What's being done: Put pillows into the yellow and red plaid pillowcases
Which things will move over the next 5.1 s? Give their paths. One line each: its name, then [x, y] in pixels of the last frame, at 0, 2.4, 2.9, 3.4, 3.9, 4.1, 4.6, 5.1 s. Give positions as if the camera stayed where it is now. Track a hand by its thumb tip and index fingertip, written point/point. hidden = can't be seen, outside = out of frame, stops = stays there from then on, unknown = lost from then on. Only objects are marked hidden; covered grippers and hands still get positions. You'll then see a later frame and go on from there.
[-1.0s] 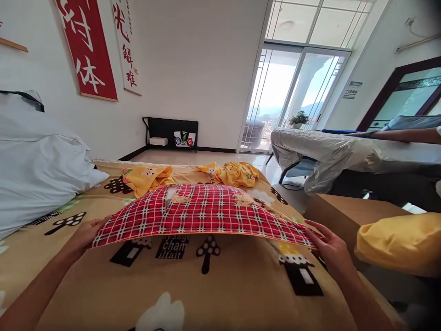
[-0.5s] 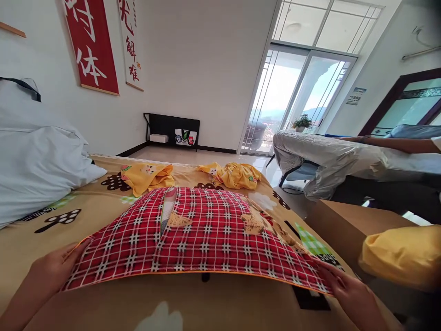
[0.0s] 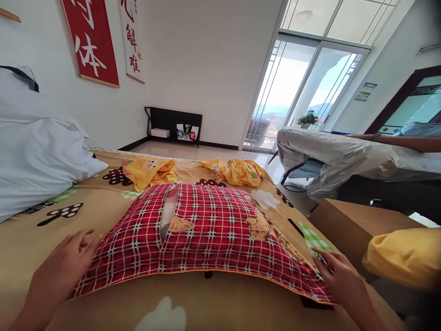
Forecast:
pillow in red plaid pillowcase: [201, 235] [196, 234] [203, 230] [205, 231] [205, 238] [208, 243] [210, 235] [208, 232]
left hand: [97, 236]/[95, 234] [193, 200]/[191, 194] [152, 170]/[155, 171] [151, 197]/[149, 192] [111, 224]/[116, 219] [147, 269]/[151, 264] [161, 273]/[167, 266] [160, 270]/[165, 266]

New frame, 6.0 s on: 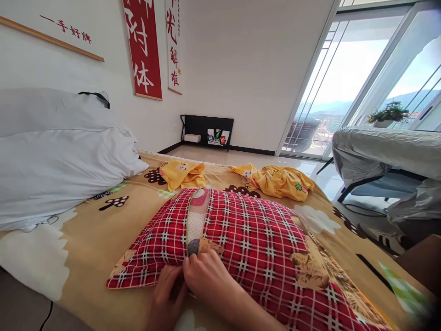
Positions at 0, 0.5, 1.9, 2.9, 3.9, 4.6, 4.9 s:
pillow in red plaid pillowcase: [238, 248] [237, 250] [223, 255] [223, 258] [221, 262] [223, 269] [218, 298]
right hand: [187, 272]/[192, 277] [187, 276]/[189, 284] [197, 244]/[196, 247] [201, 251]/[198, 255] [208, 252]/[207, 260] [221, 246]/[216, 246] [227, 277]/[216, 270]

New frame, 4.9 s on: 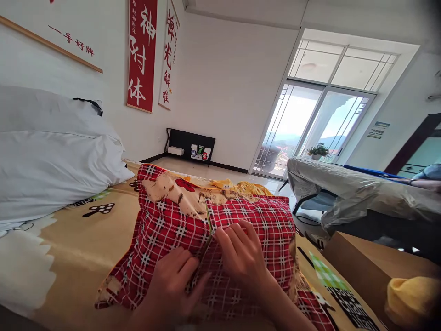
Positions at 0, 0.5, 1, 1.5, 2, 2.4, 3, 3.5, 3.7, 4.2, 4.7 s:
pillow in red plaid pillowcase: [214, 253] [216, 254] [214, 255] [213, 256] [211, 255] [208, 252] [206, 258] [205, 256] [207, 252] [207, 249] [206, 241]
left hand: [205, 270]/[198, 275] [209, 258]/[207, 276] [216, 284]/[214, 304] [210, 294]/[215, 294] [209, 300]/[217, 296] [219, 298]/[221, 304] [230, 305]/[228, 314] [240, 303]/[240, 307] [235, 295]/[236, 296] [224, 285]/[225, 289] [178, 228]/[180, 215]
right hand: [220, 237]/[213, 236] [228, 257]/[216, 254] [223, 241]/[220, 248] [219, 241]/[218, 250] [220, 241]/[214, 244] [213, 228]/[213, 229] [232, 239]/[226, 235] [230, 233]/[229, 240] [225, 227]/[223, 233] [224, 216]/[225, 221] [272, 247]/[269, 238]

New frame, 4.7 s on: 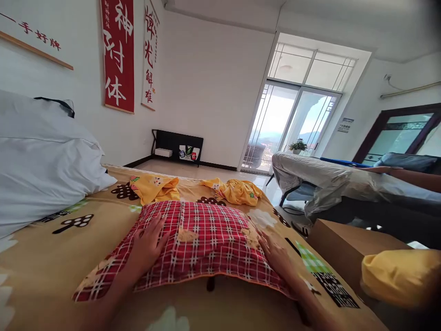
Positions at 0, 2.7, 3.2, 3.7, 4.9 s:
pillow in red plaid pillowcase: [196, 245] [198, 247] [195, 257] [201, 249] [200, 256]
left hand: [166, 235]/[167, 220] [118, 253]/[113, 263] unknown
right hand: [262, 242]/[259, 233] [291, 282]/[291, 290] [303, 291]/[301, 298] [287, 266]/[287, 264] [222, 219]/[225, 212]

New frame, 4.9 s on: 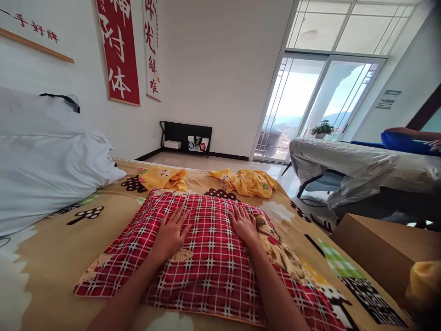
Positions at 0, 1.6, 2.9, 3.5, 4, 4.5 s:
pillow in red plaid pillowcase: [205, 253] [205, 253] [208, 247] [212, 237] stops
left hand: [190, 227]/[190, 210] [196, 239]/[196, 221] [148, 229]/[149, 211] [220, 208]/[220, 203] [226, 212]/[222, 205] [224, 212]/[221, 205]
right hand: [230, 213]/[234, 206] [218, 226]/[220, 213] [299, 273]/[298, 261] [247, 221]/[248, 213] unknown

